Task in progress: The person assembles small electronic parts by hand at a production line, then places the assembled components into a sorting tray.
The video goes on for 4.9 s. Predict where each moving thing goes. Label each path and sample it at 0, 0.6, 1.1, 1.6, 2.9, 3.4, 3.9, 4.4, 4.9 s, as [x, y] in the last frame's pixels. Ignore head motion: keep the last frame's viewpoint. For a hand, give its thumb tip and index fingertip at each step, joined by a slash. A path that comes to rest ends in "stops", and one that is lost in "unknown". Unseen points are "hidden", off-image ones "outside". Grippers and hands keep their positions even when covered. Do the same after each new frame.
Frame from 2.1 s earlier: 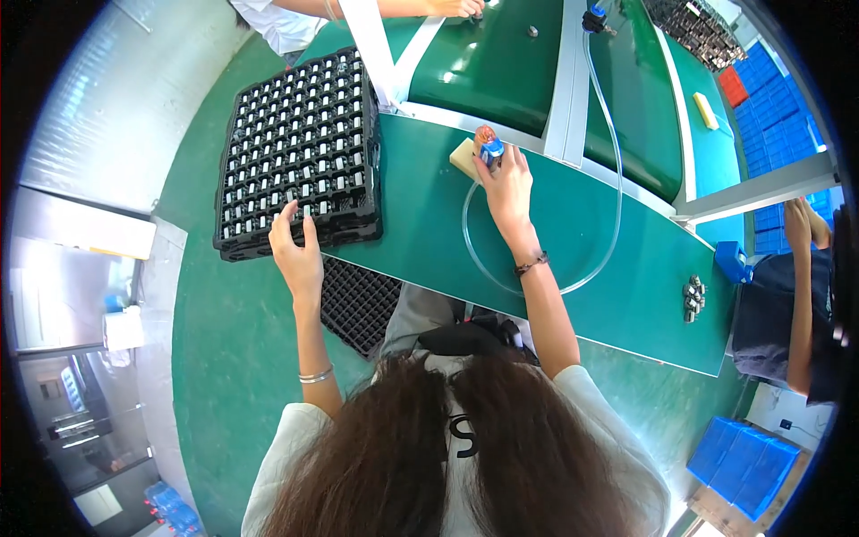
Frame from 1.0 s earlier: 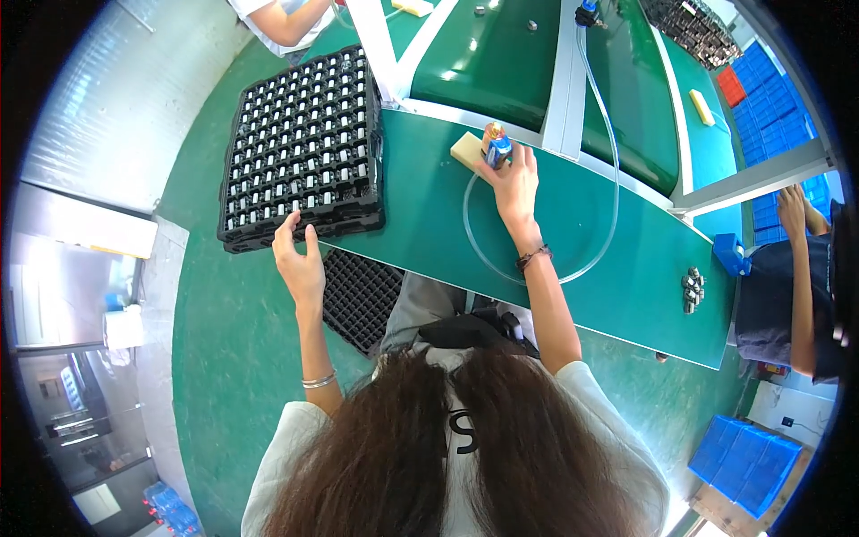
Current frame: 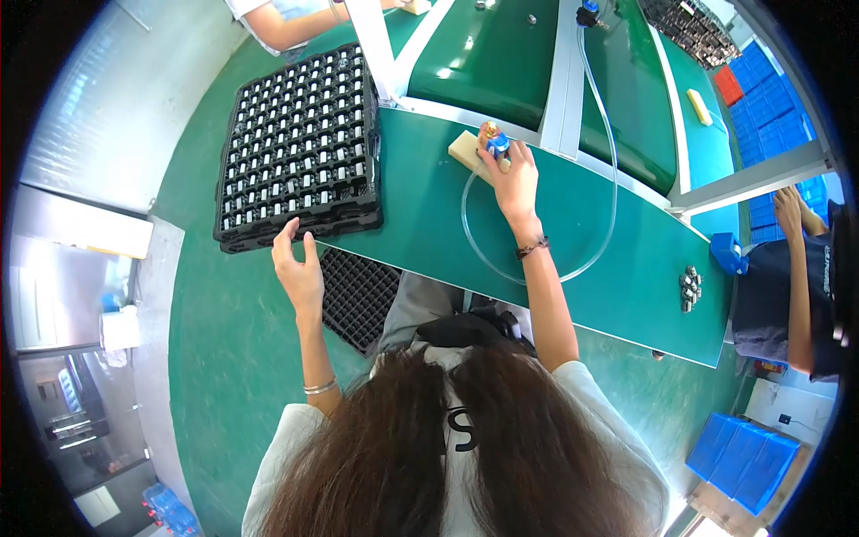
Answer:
blue battery tester with beige socket: [494, 141] [491, 141] [529, 54] [537, 52] [512, 217] [508, 207] [499, 143] [493, 147] [498, 150]
small silver motor: hidden hidden hidden [309, 193] [477, 218] [478, 213] hidden hidden hidden
left hand: [308, 234]/[297, 221] [303, 233]/[292, 219] [336, 198]/[320, 207] [294, 190]/[301, 197] [478, 228]/[477, 205] [472, 226]/[463, 201] [359, 220]/[373, 201] [296, 216]/[282, 205] [301, 217]/[286, 209]
right hand: [485, 154]/[503, 155] [472, 151]/[490, 141] [512, 53]/[525, 50] [520, 49]/[536, 49] [536, 198]/[505, 194] [515, 191]/[496, 186] [481, 145]/[497, 135] [484, 185]/[515, 149] [485, 160]/[506, 152]

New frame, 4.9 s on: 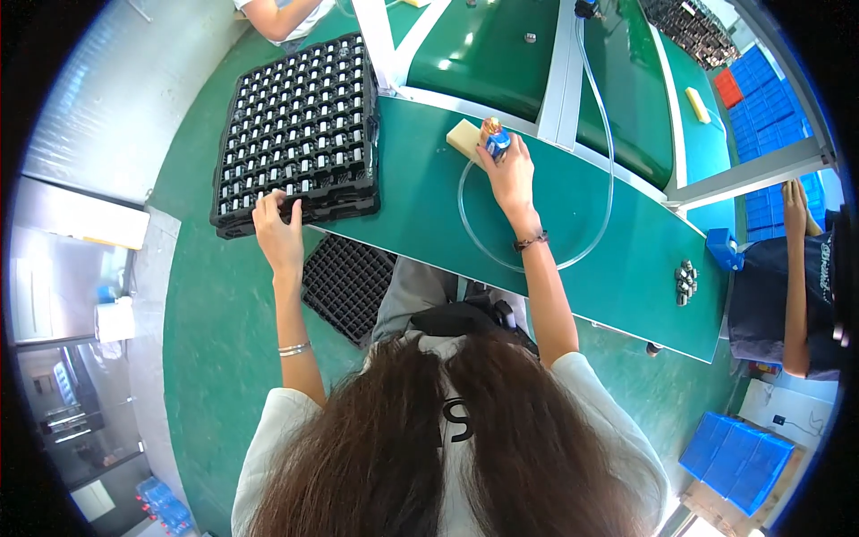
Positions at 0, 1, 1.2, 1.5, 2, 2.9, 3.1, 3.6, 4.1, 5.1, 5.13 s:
blue battery tester with beige socket: [495, 140] [512, 87] [533, 53] [538, 45] [558, 50] [502, 199] [502, 210] [491, 212] [491, 213] [512, 140] [508, 139]
small silver motor: hidden hidden hidden hidden [286, 188] [412, 206] [431, 214] [456, 220] [458, 224] hidden hidden
left hand: [297, 203]/[283, 194] [310, 208]/[296, 207] [288, 208]/[265, 200] [312, 187]/[300, 195] [305, 183]/[293, 189] [409, 195]/[432, 186] [424, 212]/[446, 196] [444, 228]/[458, 211] [450, 229]/[457, 208] [434, 217]/[446, 202] [436, 218]/[448, 204]
right hand: [482, 149]/[502, 141] [490, 93]/[507, 100] [515, 54]/[529, 54] [521, 48]/[535, 50] [544, 36]/[553, 41] [520, 180]/[499, 173] [516, 194]/[499, 183] [498, 196]/[486, 192] [496, 194]/[486, 192] [490, 139]/[507, 134] [487, 138]/[506, 133]

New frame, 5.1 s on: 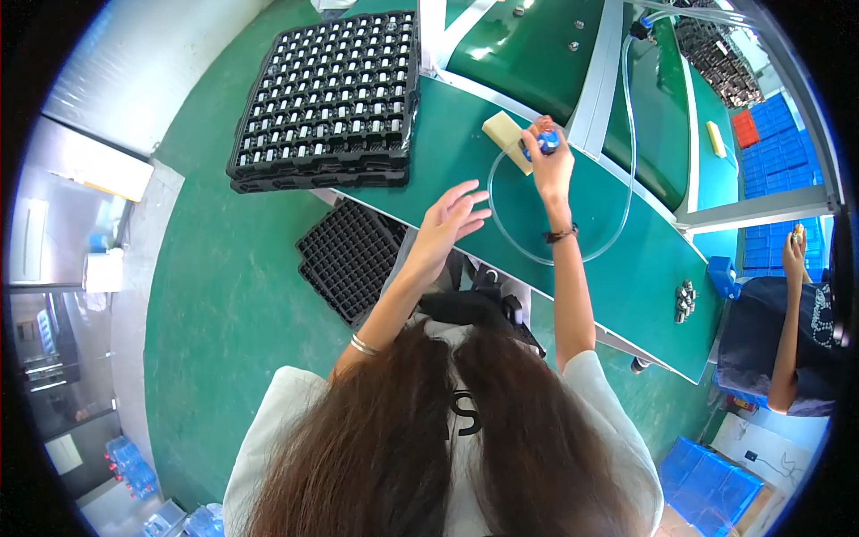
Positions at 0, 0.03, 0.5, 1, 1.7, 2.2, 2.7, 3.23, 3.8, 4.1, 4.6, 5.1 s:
blue battery tester with beige socket: [545, 138] [541, 136] [527, 130] [528, 128] [562, 48] [593, 57] [543, 150] [535, 188] [543, 137] [533, 127] [525, 129] [526, 120]
small silver motor: hidden hidden hidden hidden hidden [362, 137] [504, 148] [503, 184] hidden hidden hidden hidden
left hand: [466, 197]/[476, 186] [468, 198]/[479, 187] [465, 213]/[484, 205] [419, 208]/[436, 202] [315, 153]/[301, 158] [352, 129]/[373, 133] [501, 147]/[511, 141] [500, 182]/[503, 176] [462, 174]/[467, 165] [409, 175]/[431, 170] [306, 150]/[293, 145] [281, 139]/[277, 140]
right hand: [525, 134]/[540, 132] [522, 132]/[539, 130] [513, 168]/[552, 140] [504, 134]/[535, 117] [546, 45]/[557, 48] [575, 46]/[586, 51] [573, 137]/[537, 129] [552, 174]/[522, 163] [533, 129]/[538, 129] [520, 127]/[538, 115] [609, 146]/[583, 136] [507, 127]/[518, 124]

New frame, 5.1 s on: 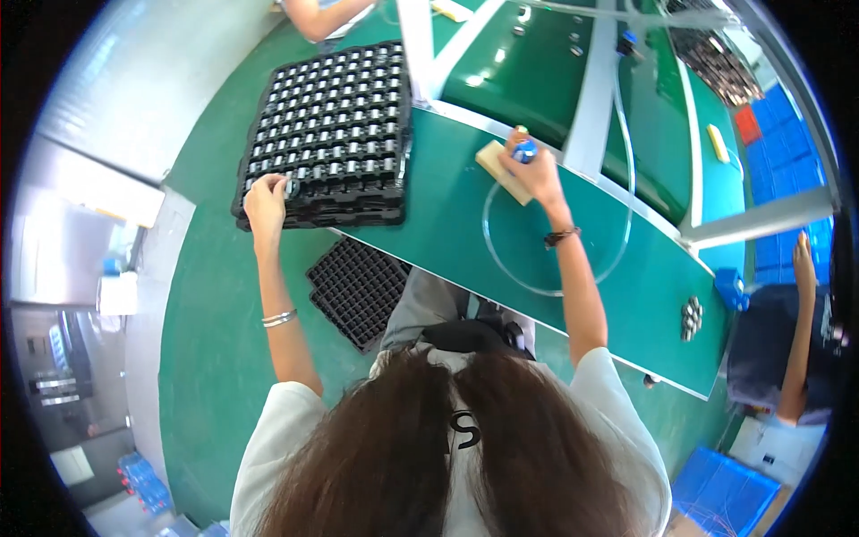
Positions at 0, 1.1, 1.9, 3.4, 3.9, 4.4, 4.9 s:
blue battery tester with beige socket: [522, 148] [560, 99] [529, 222] [533, 167] [527, 163] stops
small silver motor: [289, 187] [451, 176] [497, 217] hidden hidden hidden hidden
left hand: [282, 179]/[279, 179] [436, 177]/[450, 165] [493, 225]/[498, 208] [540, 383]/[567, 420] outside [335, 198]/[345, 189] [296, 186]/[285, 178]
right hand: [503, 157]/[514, 152] [577, 87]/[567, 88] [547, 206]/[519, 192] [518, 162]/[531, 158] [513, 157]/[527, 160] [592, 170]/[573, 153] [510, 182]/[534, 169]

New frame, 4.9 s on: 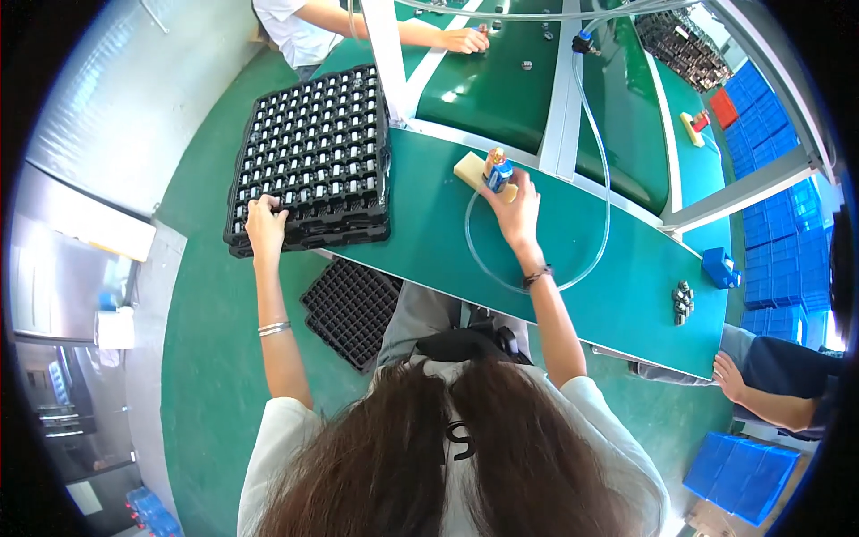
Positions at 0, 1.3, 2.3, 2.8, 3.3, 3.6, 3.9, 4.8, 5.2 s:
blue battery tester with beige socket: [498, 170] [501, 168] [534, 86] [542, 79] [508, 183] [503, 210] [505, 227] [508, 164] [500, 167]
small silver motor: hidden [294, 209] [422, 212] [414, 206] [452, 198] [466, 219] [467, 236] hidden hidden
left hand: [283, 211]/[273, 204] [281, 207]/[284, 195] [409, 222]/[426, 210] [406, 218]/[425, 207] [449, 201]/[457, 190] [464, 224]/[469, 211] [464, 242]/[466, 226] [265, 219]/[255, 226] [259, 214]/[251, 220]
right hand: [487, 189]/[509, 175] [479, 179]/[507, 153] [515, 82]/[528, 87] [525, 73]/[538, 72] [521, 164]/[504, 161] [514, 190]/[501, 179] [519, 207]/[503, 197] [490, 161]/[500, 155] [481, 174]/[499, 164]

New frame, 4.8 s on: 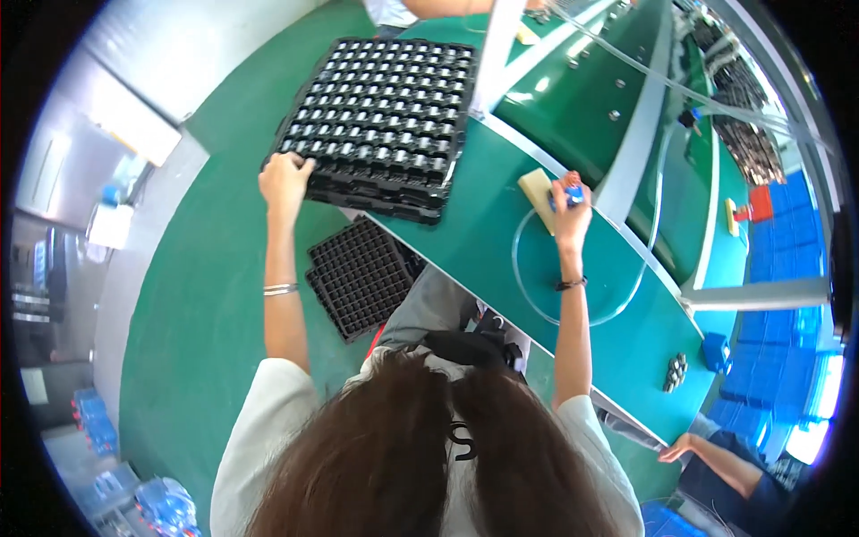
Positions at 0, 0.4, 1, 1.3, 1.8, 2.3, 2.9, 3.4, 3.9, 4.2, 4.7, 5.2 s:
blue battery tester with beige socket: [570, 193] [564, 193] [562, 194] [588, 157] [605, 125] [598, 167] [554, 251] [574, 201] [566, 190] [560, 192] [568, 157] [608, 120]
small silver motor: hidden hidden [411, 199] [496, 238] [501, 224] [503, 217] [525, 250] hidden hidden hidden hidden hidden
small silver motor: hidden hidden hidden hidden hidden hidden hidden hidden hidden [283, 147] [449, 206] [498, 217]
left hand: [311, 162]/[298, 166] [305, 155]/[294, 158] [397, 175]/[425, 185] [487, 222]/[509, 221] [491, 222]/[503, 213] [494, 214]/[506, 204] [517, 256]/[524, 237] [375, 177]/[371, 165] [290, 164]/[276, 159] [284, 143]/[275, 144] [446, 191]/[461, 198] [488, 204]/[516, 205]
right hand: [555, 184]/[565, 181] [544, 193]/[562, 190] [539, 203]/[574, 186] [573, 150]/[576, 156] [595, 117]/[603, 124] [622, 152]/[608, 151] [577, 236]/[554, 226] [567, 188]/[572, 190] [544, 192]/[575, 180] [549, 229]/[578, 215] [549, 153]/[558, 156] [595, 113]/[604, 116]

